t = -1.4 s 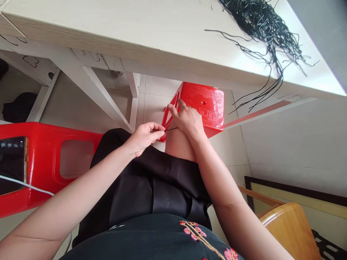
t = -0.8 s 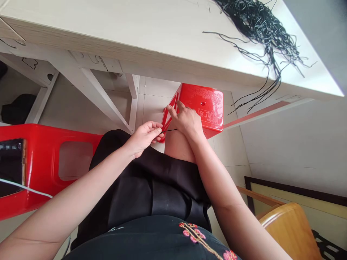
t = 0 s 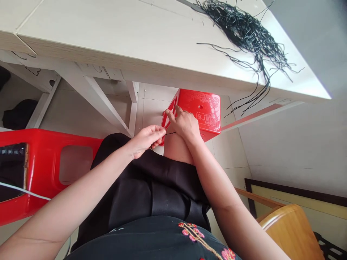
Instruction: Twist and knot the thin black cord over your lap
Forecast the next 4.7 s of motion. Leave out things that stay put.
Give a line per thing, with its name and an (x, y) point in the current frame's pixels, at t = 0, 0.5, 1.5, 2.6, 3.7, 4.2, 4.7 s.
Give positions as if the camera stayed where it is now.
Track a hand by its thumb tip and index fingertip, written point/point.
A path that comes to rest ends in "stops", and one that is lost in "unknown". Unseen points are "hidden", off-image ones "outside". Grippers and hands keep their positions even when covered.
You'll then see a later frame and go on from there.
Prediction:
thin black cord: (170, 134) (171, 131) (177, 62) outside outside (100, 34) (123, 92)
left hand: (167, 131)/(166, 132) (177, 133)/(176, 133) (173, 61)/(176, 68) outside (104, 0)/outside (104, 58)/(120, 48) (114, 96)/(127, 104)
right hand: (166, 110)/(176, 108) (166, 108)/(175, 105) (180, 61)/(179, 74) (150, 11)/(151, 3) (148, 7)/(149, 4) (87, 28)/(122, 70) (125, 92)/(132, 110)

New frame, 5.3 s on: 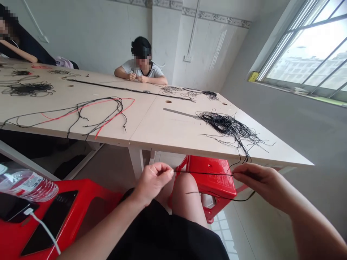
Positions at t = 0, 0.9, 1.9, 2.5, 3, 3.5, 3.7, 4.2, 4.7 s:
thin black cord: (202, 173) (189, 204) (185, 208) (181, 196) (179, 188) (179, 188) (179, 188) (182, 183) (186, 181)
left hand: (174, 172)/(173, 175) (184, 205)/(185, 210) (182, 214)/(182, 215) (181, 199)/(178, 202) (181, 190)/(179, 192) (180, 190)/(179, 190) (180, 190)/(179, 191) (181, 180)/(179, 182) (186, 181)/(185, 183)
right hand: (232, 175)/(230, 176) (195, 204)/(193, 207) (192, 212)/(188, 213) (185, 197)/(183, 196) (182, 193)/(179, 193) (183, 192)/(180, 192) (183, 194)/(180, 195) (185, 188)/(184, 184) (185, 188)/(182, 188)

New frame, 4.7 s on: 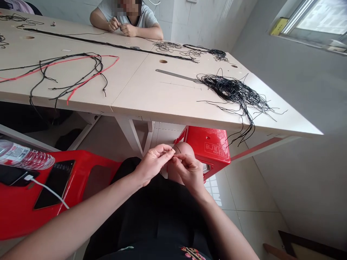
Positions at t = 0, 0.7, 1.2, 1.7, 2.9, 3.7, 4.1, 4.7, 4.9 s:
thin black cord: (176, 152) (180, 150) (173, 152) (172, 150) (171, 155) (191, 170) (192, 172) (191, 174) (189, 176)
left hand: (175, 151)/(175, 153) (177, 155)/(179, 154) (174, 155)/(172, 159) (174, 153)/(174, 155) (171, 154)/(172, 159) (182, 171)/(179, 174) (185, 174)/(183, 179) (185, 176)/(183, 181) (185, 176)/(184, 181)
right hand: (175, 158)/(172, 159) (186, 148)/(183, 153) (176, 153)/(175, 161) (175, 152)/(173, 156) (172, 155)/(172, 155) (223, 163)/(223, 167) (225, 165)/(225, 168) (198, 198)/(196, 196) (197, 183)/(193, 175)

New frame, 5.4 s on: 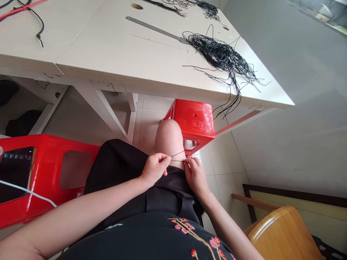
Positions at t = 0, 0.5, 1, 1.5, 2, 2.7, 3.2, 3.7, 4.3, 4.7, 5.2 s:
thin black cord: (177, 157) (171, 156) (170, 148) (168, 143) (169, 135) (168, 131) (168, 131) (167, 131) (164, 136) (161, 135) (161, 134)
left hand: (171, 158)/(170, 163) (168, 156)/(167, 160) (168, 148)/(167, 151) (168, 143)/(169, 146) (169, 135)/(169, 139) (168, 129)/(166, 134) (167, 129)/(166, 132) (164, 130)/(165, 132) (160, 139)/(159, 136) (155, 136)/(153, 134) (155, 137)/(153, 135)
right hand: (186, 162)/(182, 162) (165, 171)/(178, 148) (166, 152)/(177, 133) (172, 137)/(179, 123) (171, 125)/(176, 113) (167, 112)/(175, 107) (166, 112)/(174, 109) stops

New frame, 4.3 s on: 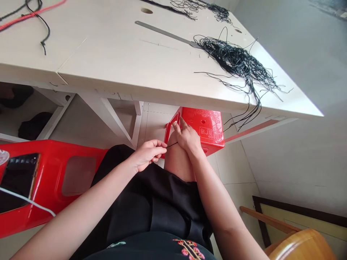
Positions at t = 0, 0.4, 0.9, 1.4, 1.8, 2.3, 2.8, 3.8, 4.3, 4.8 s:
left hand: (167, 149)/(166, 146) (162, 145)/(159, 143) (162, 147)/(160, 144) (163, 145)/(160, 144) (160, 141)/(159, 144) (160, 145)/(158, 144) (159, 140)/(159, 146) (158, 143)/(158, 149) stops

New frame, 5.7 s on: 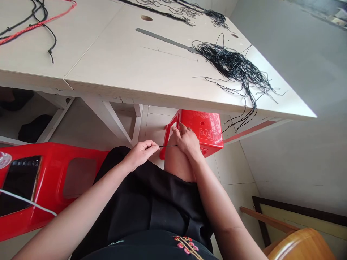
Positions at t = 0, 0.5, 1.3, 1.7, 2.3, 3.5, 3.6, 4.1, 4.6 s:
thin black cord: (169, 146) (168, 148) (170, 148) (174, 144) (176, 144) (169, 122) (160, 110) (144, 47) (144, 48)
left hand: (160, 146)/(158, 152) (159, 144)/(160, 150) (165, 152)/(164, 150) (177, 147)/(178, 145) (179, 146)/(181, 146) (177, 122)/(175, 128) (170, 109)/(168, 117) (134, 45)/(131, 41) (128, 45)/(130, 42)
right hand: (174, 127)/(179, 123) (174, 127)/(179, 123) (175, 127)/(179, 123) (175, 126)/(180, 123) (179, 125)/(183, 118) (170, 125)/(164, 125) (166, 111)/(157, 115) (164, 52)/(162, 58) (162, 53)/(160, 58)

